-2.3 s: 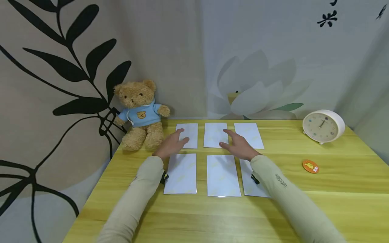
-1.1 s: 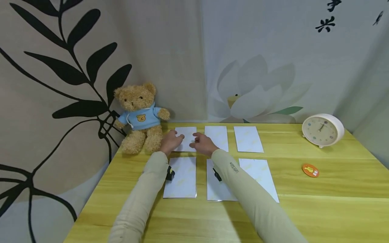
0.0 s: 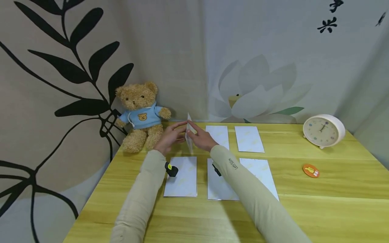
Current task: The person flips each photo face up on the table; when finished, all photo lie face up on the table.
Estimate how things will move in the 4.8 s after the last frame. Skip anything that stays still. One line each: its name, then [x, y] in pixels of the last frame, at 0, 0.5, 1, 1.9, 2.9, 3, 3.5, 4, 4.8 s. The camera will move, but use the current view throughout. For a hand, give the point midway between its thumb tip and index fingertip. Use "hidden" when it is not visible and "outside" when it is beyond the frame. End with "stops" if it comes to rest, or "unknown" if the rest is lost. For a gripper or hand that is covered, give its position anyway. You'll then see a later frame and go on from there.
left hand: [183, 124] [188, 121] [180, 125] [181, 132] [206, 135] [207, 136] [204, 131] [206, 128] [211, 124]
right hand: [184, 125] [189, 120] [198, 126] [195, 133] [219, 134] [221, 135] [215, 136] [210, 130] [212, 125]

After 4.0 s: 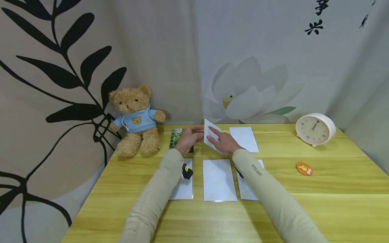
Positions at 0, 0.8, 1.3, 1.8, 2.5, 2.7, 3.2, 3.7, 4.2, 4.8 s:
salad bowl photo: [212, 136] [211, 135] [208, 128] [208, 131] [210, 139] stops
left hand: [200, 130] [205, 126] [206, 122] [202, 129] [196, 136] [197, 136] [198, 136] [223, 135] [229, 137] [221, 133]
right hand: [204, 132] [206, 126] [208, 121] [215, 125] [218, 133] [218, 132] [219, 130] [233, 141] [246, 139] [237, 137]

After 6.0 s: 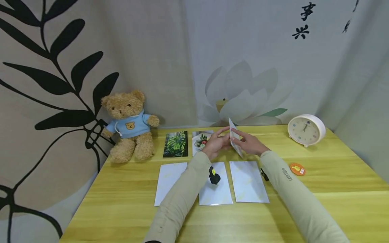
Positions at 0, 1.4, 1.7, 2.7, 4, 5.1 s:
left hand: [227, 130] [223, 133] [222, 135] [225, 136] [161, 166] [159, 176]
right hand: [228, 133] [247, 130] [245, 135] [241, 137] [210, 155] [176, 184]

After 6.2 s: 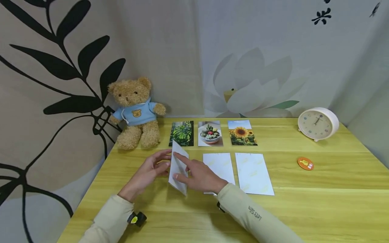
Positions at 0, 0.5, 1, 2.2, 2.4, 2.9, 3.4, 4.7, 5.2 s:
yellow ginkgo leaf photo: [179, 168] [179, 164] [176, 157] [175, 170] [175, 171] [175, 169] stops
croissant and coffee photo: [219, 169] [219, 169] [219, 169] [219, 169] [219, 169] [219, 169] [219, 169] [210, 173] [209, 171]
left hand: [167, 155] [172, 152] [176, 150] [168, 163] [169, 163] [169, 164] [194, 169] [195, 155] [200, 154]
right hand: [170, 163] [172, 159] [177, 149] [181, 163] [181, 164] [180, 164] [195, 164] [198, 165] [200, 160]

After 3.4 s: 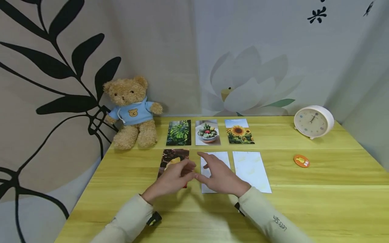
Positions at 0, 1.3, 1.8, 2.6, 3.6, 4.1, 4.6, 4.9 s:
croissant and coffee photo: [216, 169] [208, 171] [207, 170] [205, 159] [206, 167] stops
left hand: [192, 169] [193, 155] [198, 153] [205, 150] [199, 160] stops
right hand: [193, 163] [196, 164] [198, 159] [208, 148] [218, 153] [216, 156] [216, 158] [215, 159]

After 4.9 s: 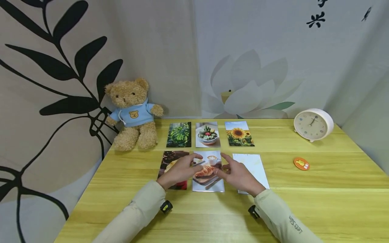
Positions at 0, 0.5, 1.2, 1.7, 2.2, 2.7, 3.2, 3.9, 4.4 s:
fruit tart photo: [252, 171] [252, 171] [252, 174] [246, 169] [245, 166] [244, 160] [242, 152] [245, 158] [246, 167]
left hand: [200, 162] [205, 161] [235, 165] [231, 160] [235, 154] [242, 151] [246, 151] [234, 152] [234, 160]
right hand: [215, 161] [218, 162] [255, 170] [239, 166] [236, 158] [243, 153] [250, 147] [257, 153] [254, 160]

